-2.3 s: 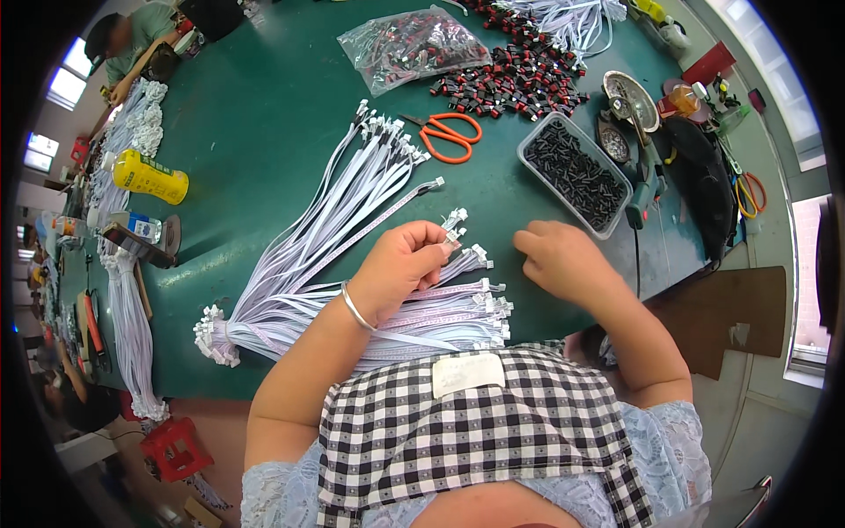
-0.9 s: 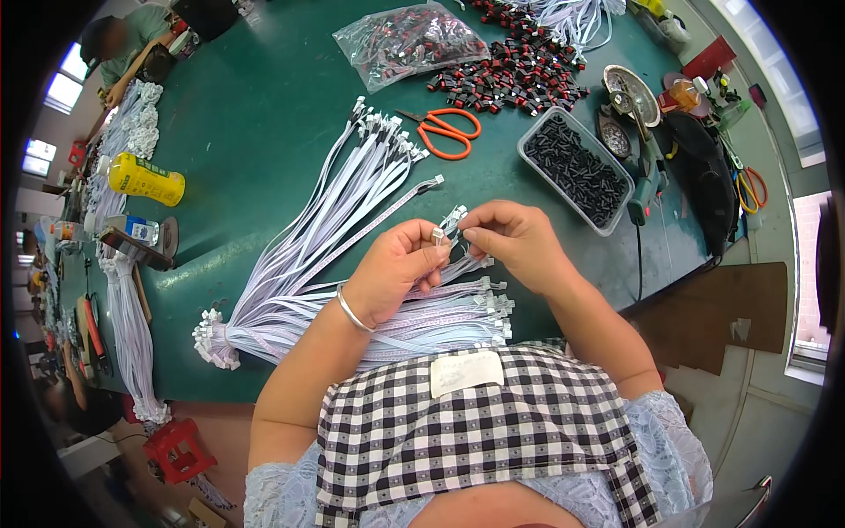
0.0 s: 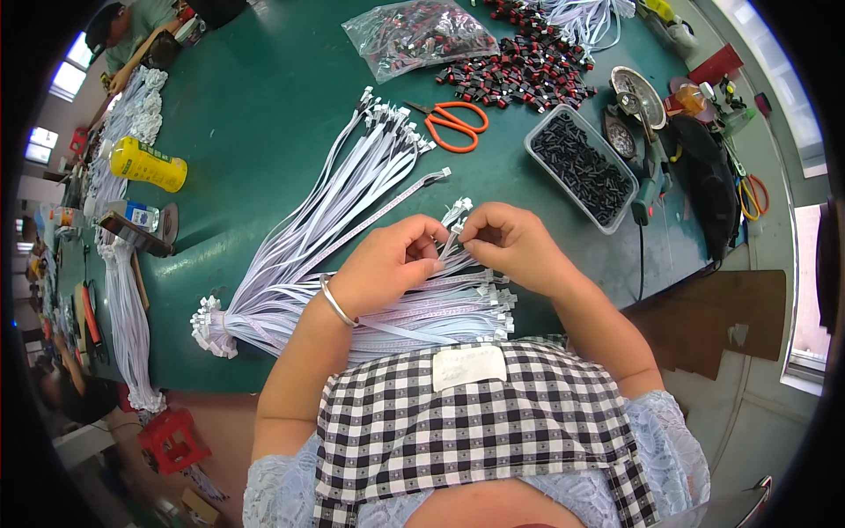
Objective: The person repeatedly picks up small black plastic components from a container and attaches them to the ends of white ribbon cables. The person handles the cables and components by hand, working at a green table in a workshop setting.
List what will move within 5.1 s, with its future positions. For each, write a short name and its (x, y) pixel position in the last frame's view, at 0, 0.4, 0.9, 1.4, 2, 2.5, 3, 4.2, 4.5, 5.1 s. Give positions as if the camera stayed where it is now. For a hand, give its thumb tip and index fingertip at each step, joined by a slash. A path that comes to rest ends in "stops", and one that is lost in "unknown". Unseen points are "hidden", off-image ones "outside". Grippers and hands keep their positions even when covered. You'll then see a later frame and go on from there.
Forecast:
small black plastic sleeve: (457, 239) (466, 219) (437, 181) stops
small black plastic sleeve: hidden hidden hidden hidden hidden (577, 170) (556, 194) (468, 223) stops
left hand: (438, 266)/(444, 243) (439, 234)/(439, 217) (429, 243)/(430, 227) (430, 245)/(431, 237) (448, 225)/(449, 223) (454, 227)/(459, 217) (457, 233)/(459, 231) (461, 242)/(455, 240) stops
right hand: (469, 249)/(468, 241) (467, 238)/(465, 196) unknown

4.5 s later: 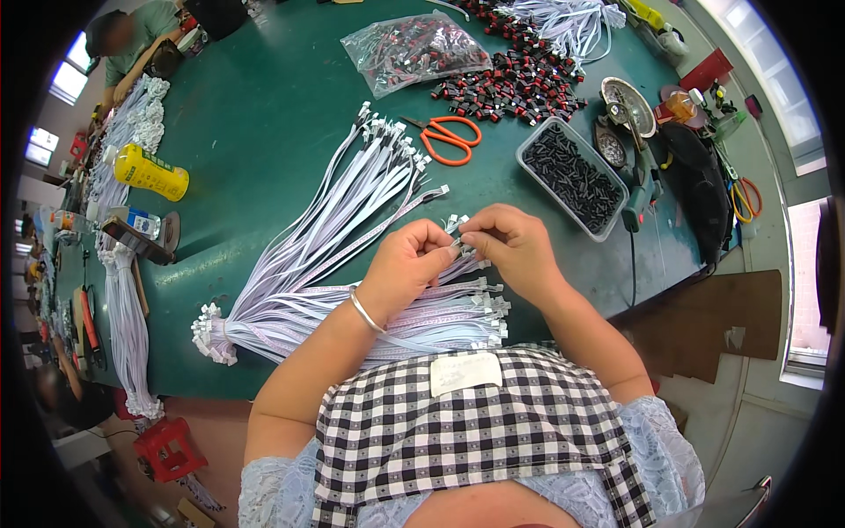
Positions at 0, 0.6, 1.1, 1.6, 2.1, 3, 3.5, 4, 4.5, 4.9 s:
white ribbon cable: (338, 290) (338, 290) (337, 289) (335, 289) (335, 288) (338, 282) (337, 275) (328, 258) hidden hidden
small black plastic sleeve: (459, 235) (459, 236) (459, 243) (456, 249) (453, 253) (456, 236) (456, 229) hidden hidden hidden
left hand: (456, 251)/(450, 250) (456, 253)/(451, 249) (457, 255)/(454, 249) (447, 265)/(447, 232) (444, 257)/(441, 224) (453, 248)/(448, 240) (455, 243)/(449, 234) (430, 199)/(418, 193) (443, 238)/(437, 226) (450, 235)/(449, 232)
right hand: (467, 237)/(465, 229) (466, 236)/(465, 231) (468, 243)/(463, 237) (469, 248)/(464, 241) (462, 253)/(456, 237) (467, 233)/(471, 235) (470, 223)/(475, 225) (538, 180)/(541, 167) (570, 195)/(573, 190) (568, 188)/(575, 184)

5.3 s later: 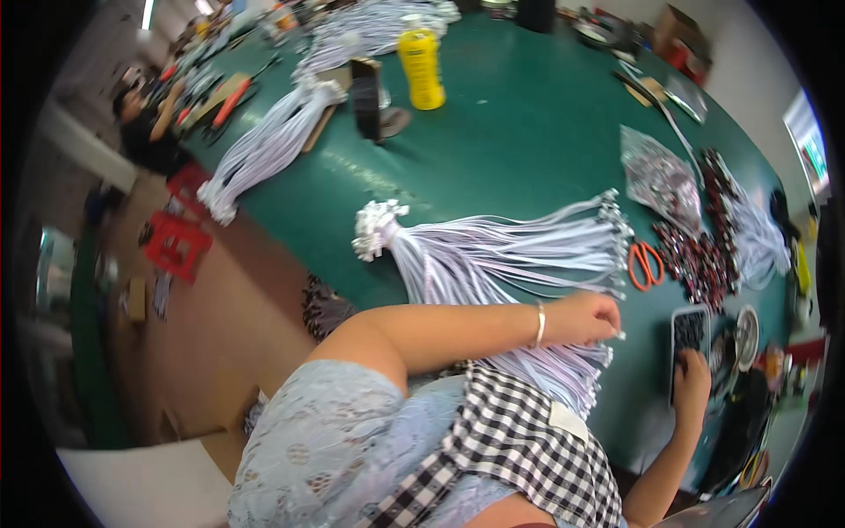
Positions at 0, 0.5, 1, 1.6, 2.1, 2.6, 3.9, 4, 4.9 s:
right hand: (682, 368)/(683, 357) (694, 364)/(692, 355) (697, 367)/(694, 359) (686, 374)/(687, 366) (640, 389)/(640, 382) (620, 356)/(624, 355) (618, 339)/(620, 332) stops

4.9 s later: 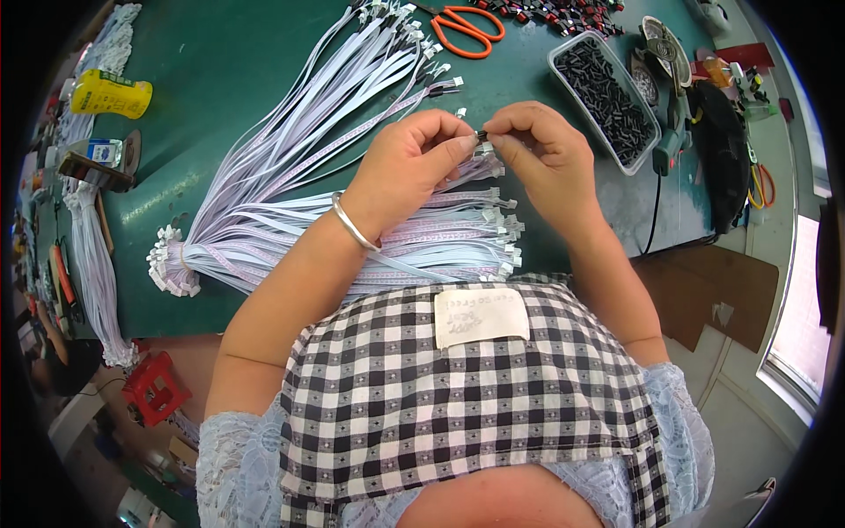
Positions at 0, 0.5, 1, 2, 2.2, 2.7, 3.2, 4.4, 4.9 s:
white ribbon cable: (321, 201) (320, 200) (319, 202) (323, 200) (326, 196) (326, 185) (340, 184) (318, 192) (303, 206)
small black plastic sleeve: (482, 135) (477, 138) (481, 148) (479, 146) (467, 145) (422, 129) hidden (439, 153) (440, 162)
left hand: (471, 143)/(472, 144) (470, 149)/(469, 148) (457, 163)/(464, 126) (464, 155)/(467, 124) (451, 159)/(459, 127) (416, 134)/(422, 123) (398, 137)/(401, 126) (433, 164)/(435, 151) (442, 174)/(443, 163)
right hand: (497, 139)/(492, 127) (494, 141)/(489, 131) (496, 146)/(490, 137) (489, 145)/(480, 130) (484, 141)/(478, 127) (639, 201)/(656, 173) (643, 193)/(654, 169) (676, 198)/(679, 186) (474, 158)/(477, 94)

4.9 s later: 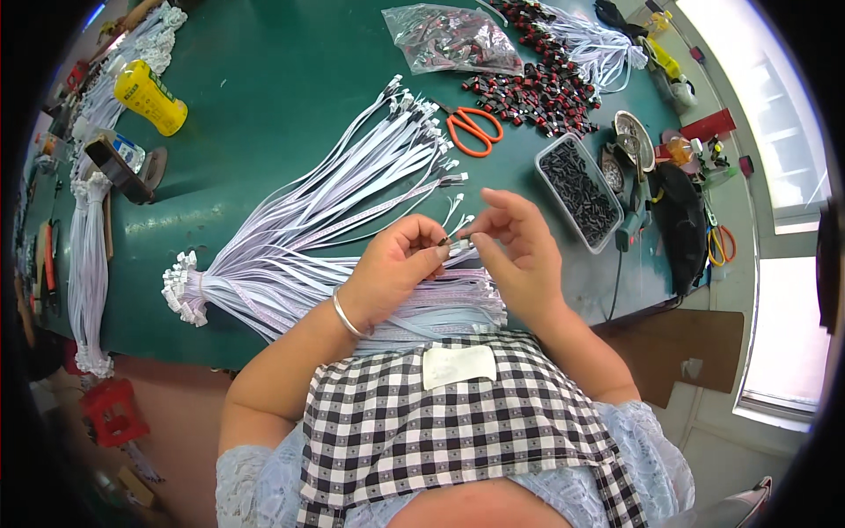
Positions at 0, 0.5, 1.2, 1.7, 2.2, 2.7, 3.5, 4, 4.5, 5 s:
white ribbon cable: (330, 263) (330, 261) (329, 263) (335, 261) (332, 222) (307, 211) hidden hidden hidden hidden
white ribbon cable: hidden hidden hidden hidden hidden hidden hidden (315, 254) (332, 269) (333, 258)
left hand: (446, 251)/(447, 242) (450, 257)/(454, 245) (454, 258)/(456, 249) (460, 249)/(455, 240) (466, 177)/(462, 165) (396, 211)/(414, 158) (363, 188)/(376, 148) (437, 196)/(434, 187) (453, 246)/(449, 236) (451, 234)/(449, 224)
right hand: (473, 240)/(482, 191) (477, 243)/(486, 192) (473, 248)/(456, 209) (482, 243)/(481, 200) (481, 165)/(482, 158) (415, 347)/(393, 287) (470, 360)/(449, 312) (573, 209)/(576, 199) (581, 194)/(588, 193) (573, 186)/(575, 186)

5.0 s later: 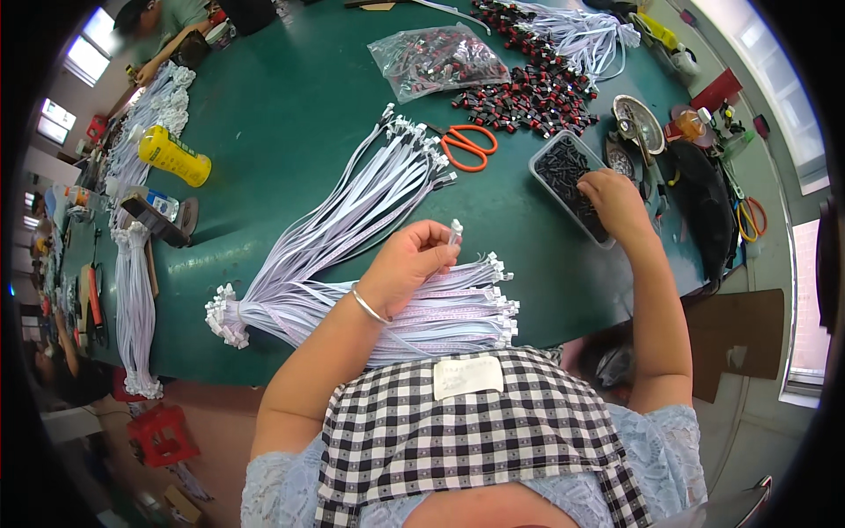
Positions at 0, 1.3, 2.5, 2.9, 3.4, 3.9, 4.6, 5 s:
small black plastic sleeve: (580, 187) hidden (474, 248) (474, 248) (474, 249) (475, 250) (472, 255) (467, 258)
left hand: (456, 251)/(454, 241) (468, 255)/(464, 251) (469, 258)/(470, 252) (469, 258)/(470, 254) (469, 258)/(471, 254) (470, 263)/(472, 255) (459, 276)/(463, 250) (461, 271)/(454, 238)
right hand: (582, 185)/(585, 184) (476, 265)/(472, 254) (482, 246)/(478, 247) (480, 247)/(477, 247) (483, 246)/(477, 247) (487, 251)/(483, 245) (483, 256)/(480, 248) (474, 259)/(473, 239)

